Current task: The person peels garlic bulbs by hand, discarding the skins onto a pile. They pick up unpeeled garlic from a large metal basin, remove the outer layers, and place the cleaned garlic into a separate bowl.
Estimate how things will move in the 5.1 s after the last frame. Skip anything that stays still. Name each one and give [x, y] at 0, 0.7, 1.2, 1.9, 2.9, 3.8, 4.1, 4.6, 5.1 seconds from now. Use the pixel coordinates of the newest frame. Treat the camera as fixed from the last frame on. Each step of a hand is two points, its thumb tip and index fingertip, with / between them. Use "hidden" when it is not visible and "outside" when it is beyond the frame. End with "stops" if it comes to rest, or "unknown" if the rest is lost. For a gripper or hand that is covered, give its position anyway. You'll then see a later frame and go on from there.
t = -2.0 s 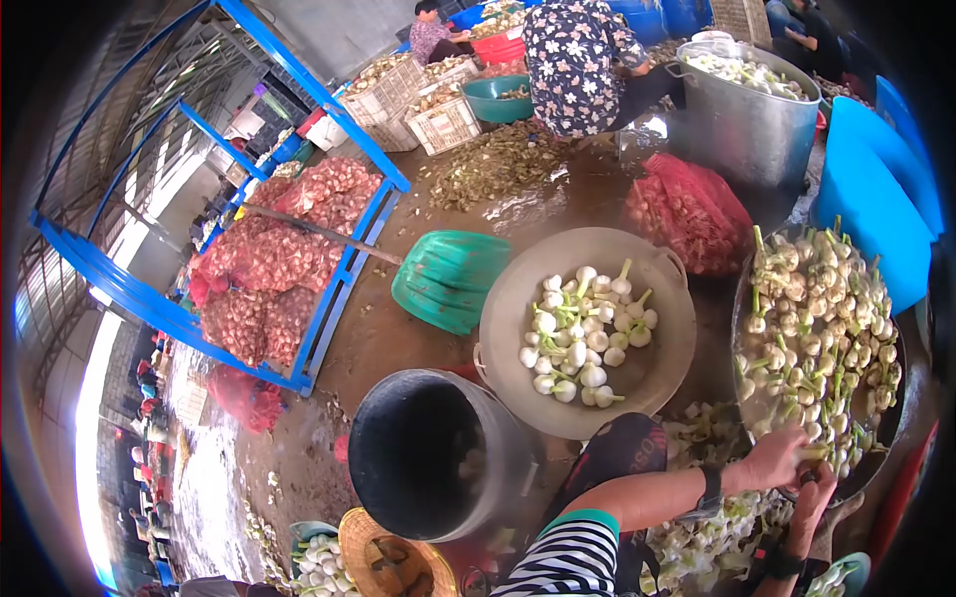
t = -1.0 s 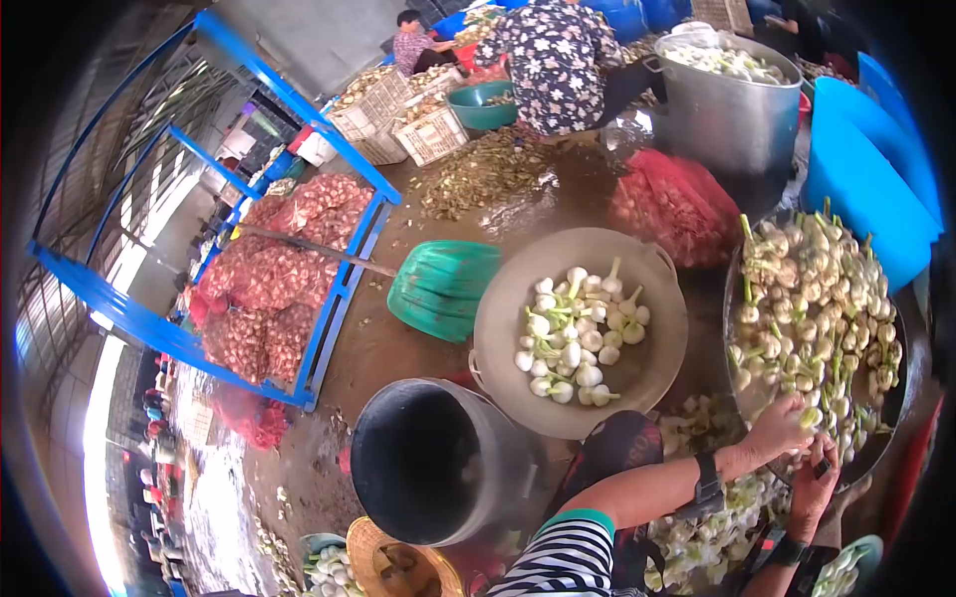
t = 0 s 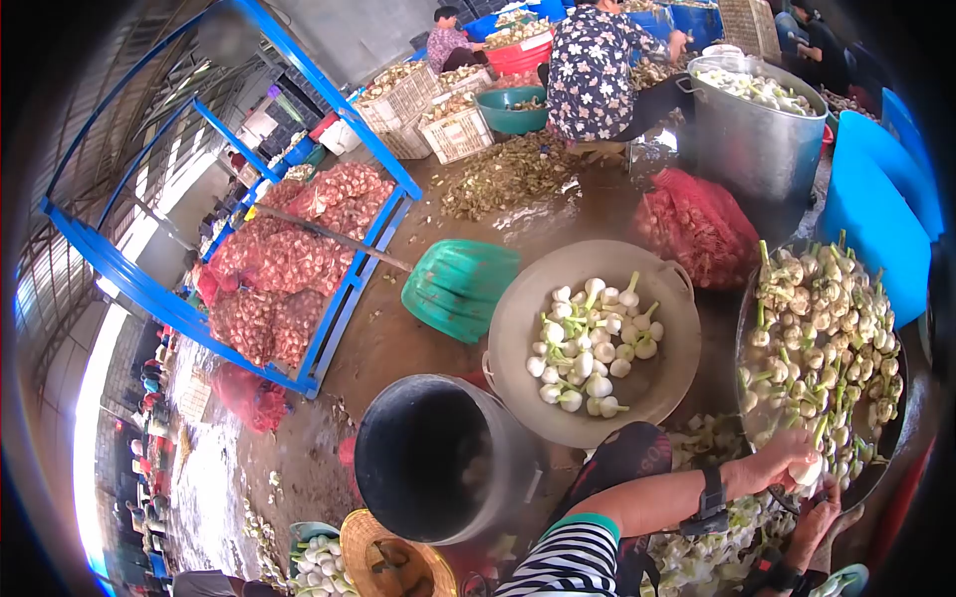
garlic bulb with green stem: [807, 469] [809, 456] [802, 456] [824, 453] [816, 458] [808, 447] [783, 361] hidden hidden
small dark peeling knife: hidden hidden hidden [821, 484] [819, 492] [805, 488] [798, 484] hidden hidden
left hand: [813, 460]/[819, 450] [816, 469]/[809, 446] [806, 427]/[820, 435] [816, 469]/[828, 432] [813, 444]/[822, 449] [807, 421]/[827, 438] [775, 363]/[789, 357] [806, 468]/[806, 466] [808, 484]/[805, 480]
right hand: [812, 491]/[809, 484] [812, 488]/[818, 469] [812, 492]/[819, 467] [830, 477]/[838, 452] [824, 486]/[829, 472] [826, 485]/[817, 485] [802, 475]/[799, 476] [826, 444]/[828, 446] [824, 456]/[826, 435]

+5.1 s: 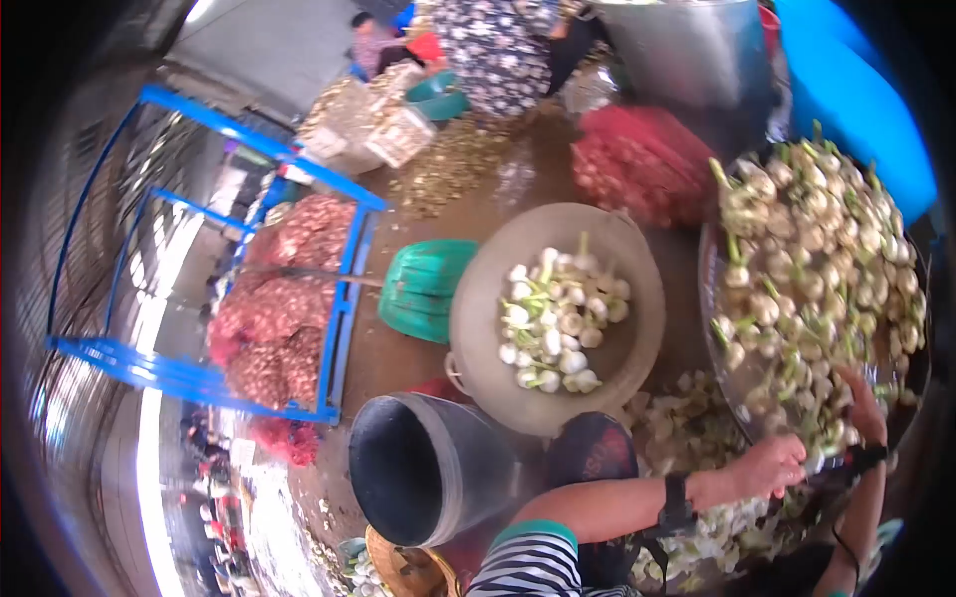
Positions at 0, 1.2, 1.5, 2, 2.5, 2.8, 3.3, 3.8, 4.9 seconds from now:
garlic bulb with green stem: hidden [790, 466] [789, 474] [785, 456] [771, 453] [773, 444] [777, 490] [792, 463] [766, 440]
small dark peeling knife: hidden hidden hidden [776, 493] [784, 499] [788, 502] [795, 509] [732, 526] hidden
left hand: [801, 470]/[800, 461] [782, 495]/[807, 441] [792, 435]/[803, 477] [800, 467]/[798, 445] [784, 407]/[804, 431] [782, 400]/[814, 415] [799, 467]/[814, 446] [785, 441]/[807, 450] [779, 387]/[796, 408]
right hand: [839, 406]/[840, 379] [808, 481]/[824, 445] [826, 510]/[811, 470] [785, 483]/[806, 458] [824, 520]/[835, 494] [782, 522]/[795, 502] [806, 491]/[800, 485] [741, 535]/[747, 520] [876, 403]/[876, 391]

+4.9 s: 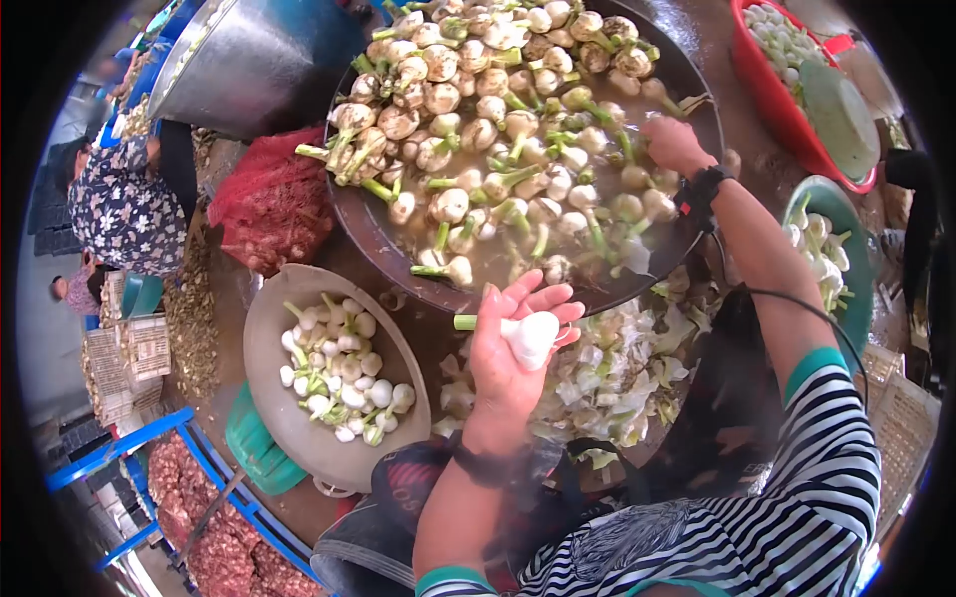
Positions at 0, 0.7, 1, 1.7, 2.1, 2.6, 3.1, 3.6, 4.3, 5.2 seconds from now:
garlic bulb with green stem: [530, 337] [550, 379] [546, 392] [531, 370] [544, 421] [554, 400] [567, 432] [566, 413] [570, 410] [563, 388]
garlic bulb with green stem: hidden [548, 333] [536, 338] [546, 317] [559, 352] [561, 335] [601, 387] [594, 363] [602, 372] [612, 339]
small dark peeling knife: hidden hidden hidden hidden [625, 298] [617, 360] [620, 317] [630, 338] [643, 368] hidden
left hand: [484, 288]/[537, 272] [592, 338]/[530, 299] [585, 371]/[533, 301] [508, 315]/[524, 292] [543, 401]/[563, 323] [534, 353]/[547, 286] [590, 412]/[609, 335] [580, 364]/[597, 324] [606, 389]/[603, 332] [570, 343]/[582, 325]
right hand: [654, 146]/[644, 138] [580, 306]/[562, 274] [582, 345]/[561, 312] [610, 324]/[593, 287] [643, 274]/[629, 248] [614, 356]/[608, 325] [633, 308]/[629, 286] [661, 354]/[633, 318] [654, 365]/[634, 347] [628, 345]/[617, 294]

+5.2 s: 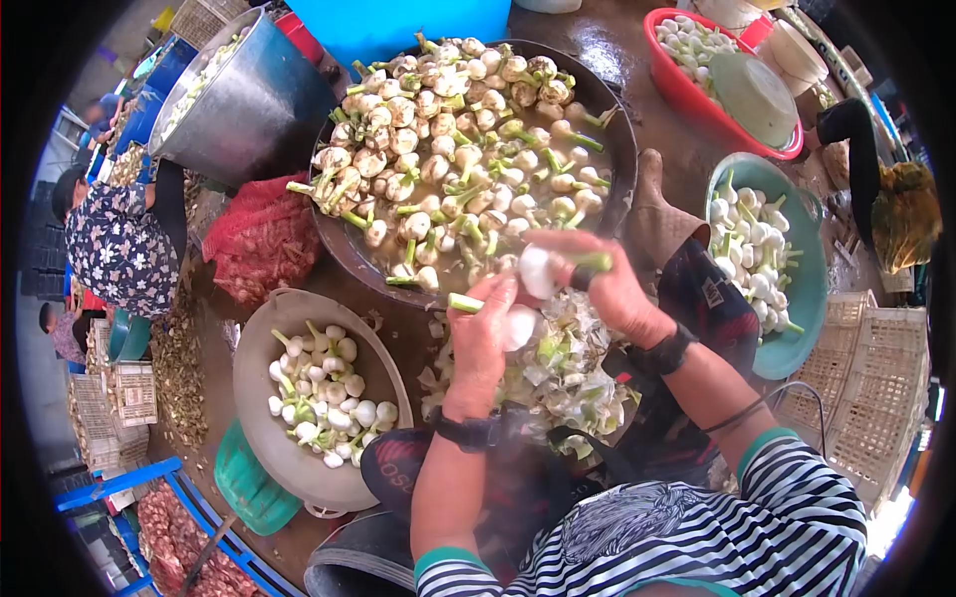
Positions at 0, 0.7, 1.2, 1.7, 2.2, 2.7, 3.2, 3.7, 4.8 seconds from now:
garlic bulb with green stem: [514, 325] [517, 328] [474, 262] [484, 236] [492, 215] hidden hidden hidden hidden
garlic bulb with green stem: [541, 270] [576, 238] [548, 199] [539, 179] [514, 187] hidden hidden hidden hidden
garlic bulb with long green stem: hidden hidden hidden hidden hidden hidden [533, 140] [500, 216] [524, 287]
left hand: [510, 283]/[520, 272] [527, 289]/[526, 291] [477, 226]/[475, 240] [498, 212]/[494, 205] [497, 173]/[499, 170] [297, 385]/[289, 392] [508, 205]/[468, 155] [536, 230]/[485, 194] [517, 272]/[503, 266]
right hand: [553, 269]/[538, 238] [565, 261]/[555, 217] [544, 180]/[542, 181] [536, 164]/[534, 176] [522, 167]/[513, 166] [621, 127]/[614, 121] [564, 154]/[547, 151] [531, 169]/[516, 181] [547, 280]/[535, 264]

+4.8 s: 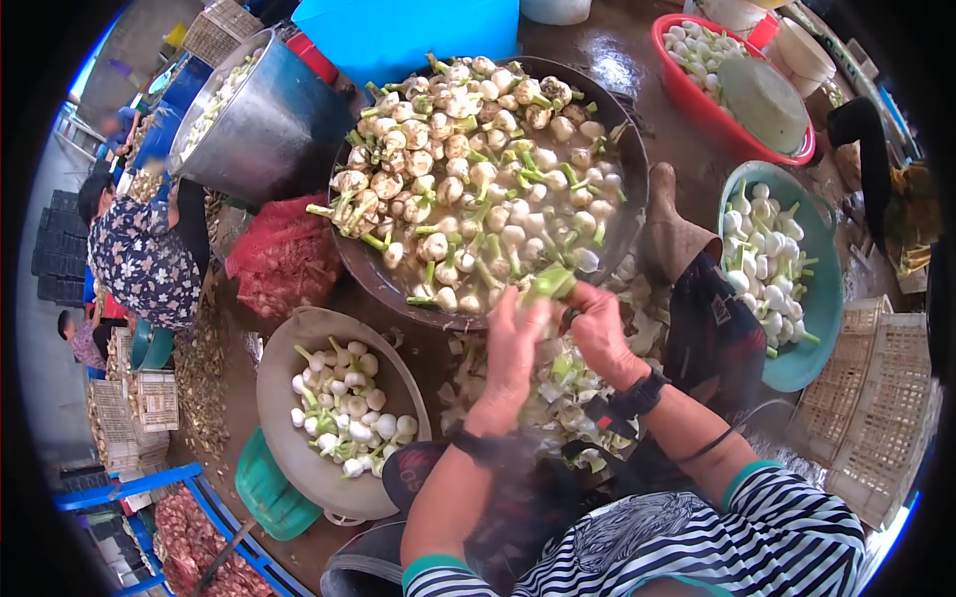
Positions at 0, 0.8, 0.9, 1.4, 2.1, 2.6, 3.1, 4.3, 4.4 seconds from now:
garlic bulb with long green stem: [535, 310] [521, 339] [530, 339] [515, 319] [518, 328] [571, 336] hidden hidden hidden
left hand: [527, 297]/[515, 290] [506, 321]/[515, 262] [520, 320]/[517, 263] [495, 296]/[512, 286] [502, 306]/[517, 276] [555, 302]/[562, 291] [583, 374]/[564, 369] [534, 313]/[492, 282] [535, 320]/[500, 285]
right hand: [557, 304]/[545, 289] [573, 342]/[568, 324] [557, 328]/[541, 316] [550, 315]/[539, 299] [524, 361]/[510, 299] [588, 318]/[562, 299] [727, 206]/[718, 178] [521, 278]/[516, 278] [529, 283]/[522, 272]

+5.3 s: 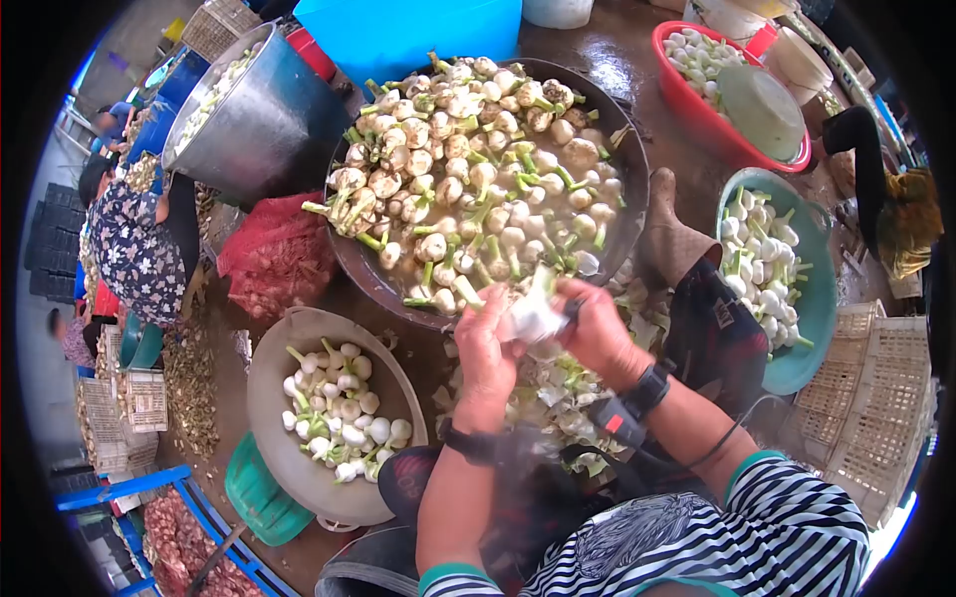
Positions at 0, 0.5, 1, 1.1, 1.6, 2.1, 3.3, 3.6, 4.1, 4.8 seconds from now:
garlic bulb with green stem: [511, 319] [511, 318] [503, 329] [489, 333] [474, 318] [472, 308] [474, 299] [481, 229] [531, 331] hidden
large garlic bulb with green stem: hidden hidden hidden hidden hidden hidden [568, 165] [550, 170] [529, 279] [571, 303]
small dark peeling knife: hidden [557, 331] [551, 323] [548, 325] [533, 336] [564, 356] hidden hidden hidden hidden
left hand: [500, 295]/[502, 287] [505, 293]/[509, 285] [478, 301]/[504, 293] [447, 304]/[500, 286] [440, 301]/[484, 283] [444, 293]/[472, 287] [494, 280]/[488, 279] [475, 195]/[493, 197] [547, 293]/[516, 256] [542, 347]/[525, 290]
right hand: [558, 290]/[547, 284] [551, 326]/[537, 300] [539, 318]/[541, 324] [577, 301]/[555, 316] [546, 335]/[537, 316] [566, 351]/[559, 349] [573, 163]/[571, 160] [559, 168]/[544, 160] [578, 241]/[552, 221] [617, 294]/[605, 279]

